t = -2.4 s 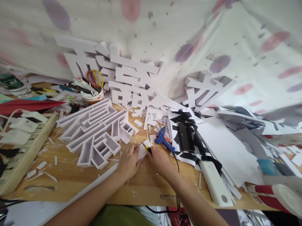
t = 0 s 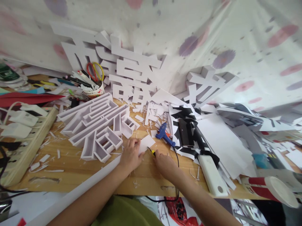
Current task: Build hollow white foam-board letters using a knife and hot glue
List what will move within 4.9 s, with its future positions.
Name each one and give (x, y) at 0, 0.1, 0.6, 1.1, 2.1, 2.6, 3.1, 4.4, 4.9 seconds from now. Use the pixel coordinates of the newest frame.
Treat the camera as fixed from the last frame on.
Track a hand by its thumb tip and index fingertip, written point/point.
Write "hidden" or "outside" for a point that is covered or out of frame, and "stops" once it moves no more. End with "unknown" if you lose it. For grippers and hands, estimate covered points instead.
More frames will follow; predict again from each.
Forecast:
long white foam-board strip: (92, 180) (92, 180) (92, 178) (97, 173) (99, 174) (96, 186) hidden (100, 191) (100, 191)
yellow and black utility knife: (155, 154) (155, 155) (164, 157) stops
small white foam-board square: hidden hidden hidden hidden (155, 134) (152, 135) (144, 139) (127, 132) (126, 131)
left hand: (142, 151)/(142, 141) (142, 151)/(142, 141) (141, 149)/(141, 139) (143, 144)/(143, 131) (149, 148)/(150, 137) (172, 190)/(175, 170) unknown
right hand: (155, 158)/(154, 155) (156, 158)/(156, 157) (163, 160)/(163, 159) (156, 143)/(157, 138) (158, 135)/(159, 135) (155, 134)/(155, 130) (147, 137)/(151, 135) (130, 137)/(130, 139) (131, 137)/(129, 138)

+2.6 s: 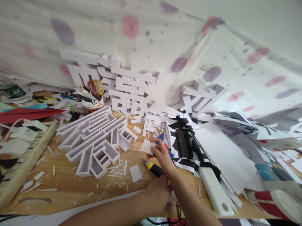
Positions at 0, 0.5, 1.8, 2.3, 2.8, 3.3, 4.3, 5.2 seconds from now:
long white foam-board strip: (90, 207) hidden (107, 204) stops
yellow and black utility knife: (156, 169) (156, 169) (156, 169) (156, 169) (156, 169) (156, 169) (153, 159) (143, 153)
small white foam-board square: (148, 147) (141, 151) (124, 145) (123, 143) (123, 143) (124, 143) (127, 144) (127, 143)
right hand: (151, 147)/(152, 142) (143, 150)/(148, 147) (128, 150)/(127, 152) (128, 150)/(126, 151) (128, 149)/(126, 151) (129, 148)/(126, 148) (148, 160)/(148, 158) (134, 155)/(133, 153)

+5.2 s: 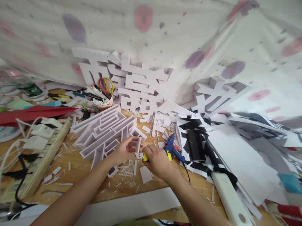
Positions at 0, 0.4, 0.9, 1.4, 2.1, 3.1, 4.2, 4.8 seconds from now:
yellow and black utility knife: (156, 156) (156, 156) (155, 155) (159, 150) (157, 152) (156, 148) (164, 159) (159, 155)
small white foam-board square: (138, 145) (138, 145) (138, 146) (139, 147) (140, 146) (140, 146) (129, 139) (138, 146)
left hand: (140, 156)/(140, 141) (140, 156)/(140, 141) (140, 156)/(140, 140) (142, 155)/(142, 142) (142, 155)/(142, 142) (142, 155)/(142, 142) (125, 134)/(135, 131) (138, 156)/(140, 140)
right hand: (144, 157)/(143, 155) (144, 156)/(143, 154) (144, 155)/(143, 152) (149, 150)/(147, 147) (146, 152)/(145, 149) (145, 149)/(144, 145) (155, 153)/(154, 150) (148, 154)/(146, 150)

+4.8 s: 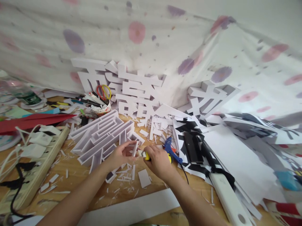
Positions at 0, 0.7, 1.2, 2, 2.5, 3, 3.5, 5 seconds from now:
yellow and black utility knife: (157, 158) (154, 155) (155, 154) (161, 157) (163, 161) stops
small white foam-board square: (135, 149) (137, 151) (137, 152) (134, 147) (128, 145) (132, 150) (133, 146) (132, 147)
left hand: (136, 159)/(138, 143) (136, 162)/(138, 145) (137, 163)/(139, 145) (132, 154)/(136, 139) (123, 140)/(134, 138) (131, 152)/(137, 141) (122, 131)/(124, 137) (129, 140)/(129, 138)
right hand: (146, 157)/(144, 153) (143, 155)/(142, 152) (144, 154)/(142, 151) (152, 152)/(152, 148) (153, 157)/(151, 152) (133, 158)/(134, 148) (138, 150)/(138, 155) (136, 154)/(137, 159)

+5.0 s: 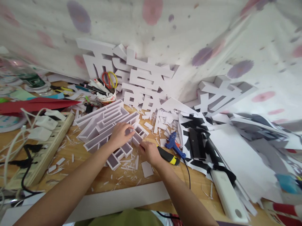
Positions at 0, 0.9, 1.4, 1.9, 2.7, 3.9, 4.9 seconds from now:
small white foam-board square: (137, 139) (136, 139) (136, 139) (137, 139) (137, 142) (139, 124) (136, 122)
blue hot glue gun: (173, 144) (173, 144) (173, 144) (173, 144) (173, 144) (163, 139) (158, 138)
left hand: (135, 131)/(134, 130) (134, 135)/(134, 132) (134, 134)/(134, 131) (134, 131)/(134, 130) (135, 143)/(140, 143) (139, 126)/(132, 127) (135, 124)/(130, 126)
right hand: (140, 146)/(141, 151) (139, 147)/(139, 150) (139, 147)/(140, 150) (139, 147)/(139, 150) (137, 147)/(138, 147) (159, 145)/(159, 142) (153, 141)/(157, 144)

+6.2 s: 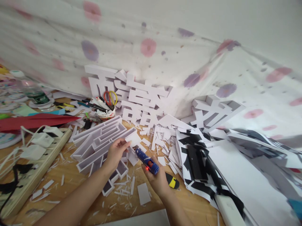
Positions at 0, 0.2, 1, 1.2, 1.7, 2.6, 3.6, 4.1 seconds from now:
small white foam-board square: (134, 139) (134, 139) (131, 143) (134, 140) (133, 142) (134, 147) (137, 150) (139, 151)
blue hot glue gun: (147, 161) (146, 161) (154, 160) (155, 160) (160, 159) (161, 158) (164, 152) (167, 155)
left hand: (132, 142)/(127, 143) (132, 142)/(127, 143) (132, 145)/(130, 145) (130, 142)/(128, 140) (129, 141)/(129, 141) (132, 144)/(133, 142) (132, 146)/(133, 143) (135, 148)/(134, 145)

